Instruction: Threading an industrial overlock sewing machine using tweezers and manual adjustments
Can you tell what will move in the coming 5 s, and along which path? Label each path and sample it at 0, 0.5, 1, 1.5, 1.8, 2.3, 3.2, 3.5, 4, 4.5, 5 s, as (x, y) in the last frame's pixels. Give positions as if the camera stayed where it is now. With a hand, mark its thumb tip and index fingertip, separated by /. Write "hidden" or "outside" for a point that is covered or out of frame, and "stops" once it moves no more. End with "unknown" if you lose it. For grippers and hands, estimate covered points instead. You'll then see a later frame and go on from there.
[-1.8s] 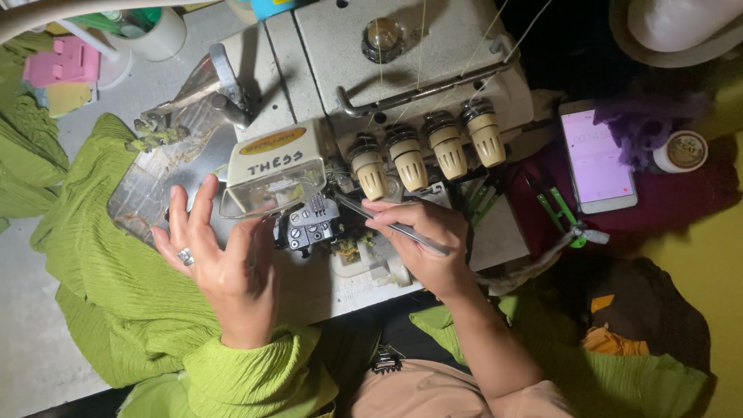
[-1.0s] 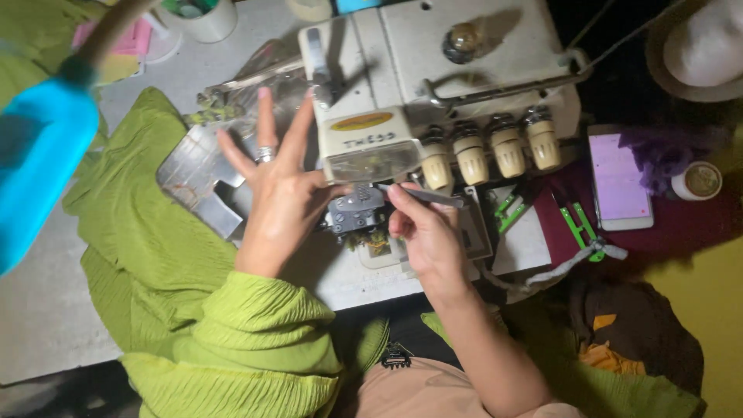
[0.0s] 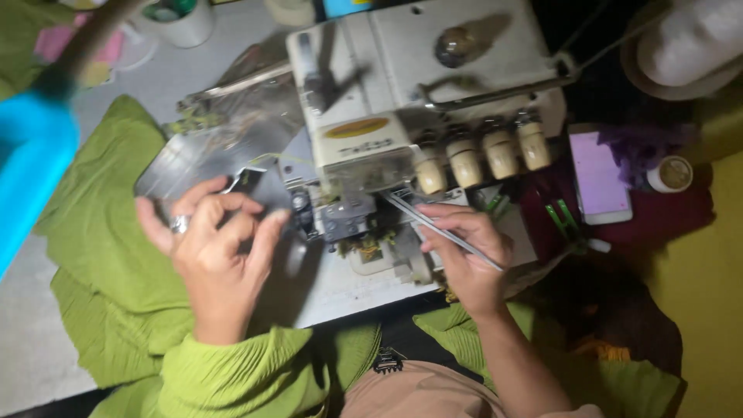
metal tweezers: (445, 232) (434, 221) (439, 220) (427, 223) (437, 205) (424, 202) (475, 230) (493, 243) outside outside (486, 267)
white thread: (621, 41) (621, 41) (621, 41) (621, 41) (621, 41) (621, 41) (621, 41) (621, 41) (621, 41) (605, 47) (586, 61)
left hand: (281, 210)/(265, 227) (303, 204)/(297, 211) (296, 226)/(317, 191) (305, 215)/(324, 188) (311, 194)/(333, 178) (326, 187)/(331, 191) (293, 190)/(299, 199) (297, 191)/(302, 193) (301, 191)/(305, 192) (302, 192)/(308, 198) (303, 186)/(309, 196)
right hand: (428, 230)/(441, 229) (412, 225)/(425, 217) (416, 219)/(428, 219) (404, 221)/(418, 218) (416, 208)/(421, 210) (401, 200)/(401, 196) (462, 230)/(476, 230) (478, 236)/(490, 233) outside outside (495, 229)/(489, 229)

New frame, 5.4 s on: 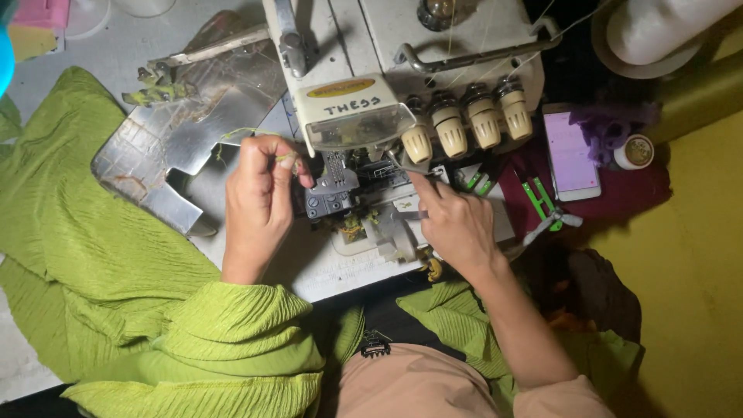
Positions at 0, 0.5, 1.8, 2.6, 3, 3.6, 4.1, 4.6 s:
metal tweezers: (414, 215) (414, 216) (377, 222) (446, 231) (451, 249) (363, 272) (445, 417) (487, 277)
green thread: (240, 132) (241, 132) (277, 159) (242, 133) (226, 132) (253, 139) stops
white thread: (580, 20) (580, 20) (580, 20) (580, 20) (580, 20) (319, 237) (363, 333) hidden
left hand: (285, 153)/(292, 164) (282, 150)/(289, 162) (304, 153)/(316, 159) (216, 171)/(224, 175) (156, 198)/(175, 198) (203, 285)/(231, 272) (327, 249)/(337, 246) (298, 177)/(288, 186)
right hand: (427, 200)/(408, 181) (425, 203)/(407, 186) (367, 209)/(356, 184) (426, 207)/(413, 194) (425, 236)/(406, 230) (317, 271)/(288, 270) (399, 401)/(366, 389) (466, 257)/(443, 279)

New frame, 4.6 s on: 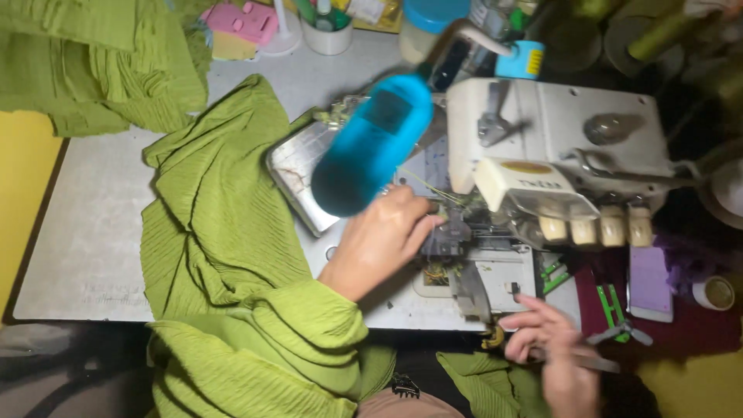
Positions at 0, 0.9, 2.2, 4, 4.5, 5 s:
metal tweezers: (575, 359) (575, 328) (491, 229) (675, 288) (611, 288) (549, 288)
left hand: (439, 216)/(423, 220) (403, 214)/(407, 217) (397, 239)/(421, 213) (410, 223)/(405, 208) (399, 211)/(385, 224) (358, 220)/(368, 226)
right hand: (562, 333)/(522, 346) (611, 339)/(576, 325) (464, 215)/(465, 214) (664, 278)/(657, 268) unknown

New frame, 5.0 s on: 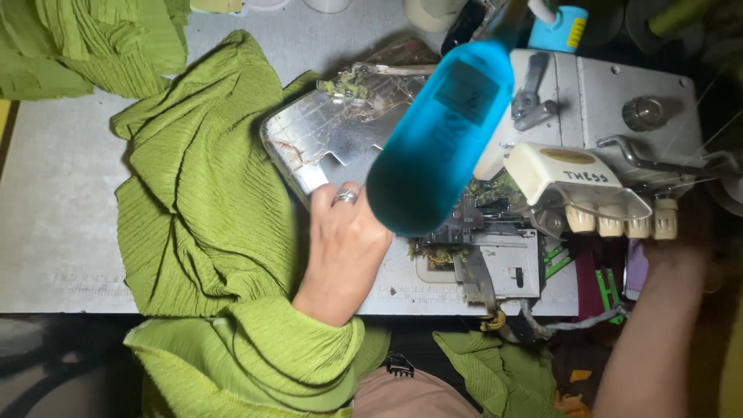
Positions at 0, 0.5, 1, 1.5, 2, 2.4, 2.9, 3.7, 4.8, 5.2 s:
metal tweezers: (568, 281) (508, 281) outside (603, 281) hidden hidden hidden (512, 280) (522, 245) (504, 256)
green thread snips with cord: (607, 290) (607, 290) (607, 290) (596, 311) (583, 334) (502, 322) (583, 311) (607, 290) stops
white thread: hidden (474, 254) (534, 357) (531, 356) (495, 345) (501, 352) (513, 299) (489, 256) (473, 244) (468, 250)
left hand: (374, 210)/(386, 217) (504, 408)/(499, 406) (494, 294)/(482, 305) (504, 303)/(479, 304) (494, 282)/(491, 279) (494, 290)/(492, 285) (503, 291)/(493, 285) (506, 337)/(509, 317) (476, 244)/(478, 242) (472, 251)/(485, 222)

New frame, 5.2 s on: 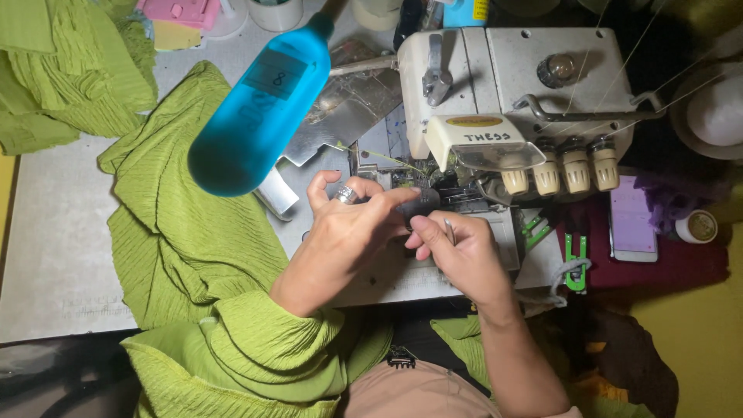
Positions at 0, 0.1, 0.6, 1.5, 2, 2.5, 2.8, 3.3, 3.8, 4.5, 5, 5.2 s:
metal tweezers: (449, 232) (450, 232) (469, 232) (467, 231) (474, 235) (517, 264) (492, 235) (483, 217) (475, 215) stops
white thread: (409, 231) (407, 229) (411, 222) (410, 226) (409, 225) (402, 216) (392, 202) stops
left hand: (408, 230)/(412, 200) (409, 228)/(411, 210) (410, 222)/(403, 221) (409, 220)/(402, 228) (412, 227)/(409, 218) (392, 206)/(388, 213) (378, 193)/(378, 199) (375, 191)/(376, 196) (378, 192)/(379, 197) (377, 190)/(378, 197) (380, 193)/(382, 194) (385, 201)/(383, 178)
right hand: (415, 217)/(410, 243) (416, 219)/(412, 241) (416, 231)/(419, 220) (430, 222)/(414, 237) (419, 233)/(420, 226) (586, 251)/(491, 232) (472, 234)/(478, 223) (458, 213)/(458, 207) (453, 211)/(453, 206) (453, 212)/(451, 208) (453, 211)/(452, 207) (460, 211)/(461, 205)

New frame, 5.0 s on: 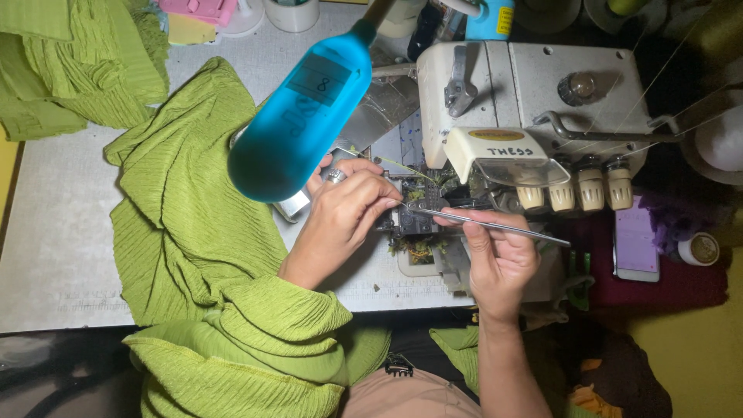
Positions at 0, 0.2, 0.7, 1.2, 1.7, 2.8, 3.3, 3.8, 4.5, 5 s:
metal tweezers: (490, 225) (492, 224) (490, 232) (483, 227) (469, 221) (471, 225) (471, 226) (470, 227) (466, 231) (468, 233)
white thread: (407, 206) (407, 203) hidden hidden hidden (408, 184) stops
left hand: (397, 199)/(399, 200) (402, 207)/(400, 184) (375, 201)/(411, 186) (376, 203)/(387, 202) (370, 205)/(384, 203) (366, 192)/(389, 194) (367, 195)/(393, 197) (366, 202)/(394, 196) (368, 198)/(388, 194) (371, 199)/(391, 187)
right hand: (469, 221)/(468, 217) (476, 221)/(476, 215) (463, 229)/(469, 222) (456, 210)/(461, 208) (446, 205)/(453, 205) (451, 204)/(458, 203) (449, 203)/(457, 203) (449, 203)/(455, 204) (448, 205)/(452, 210) (447, 209)/(453, 211)

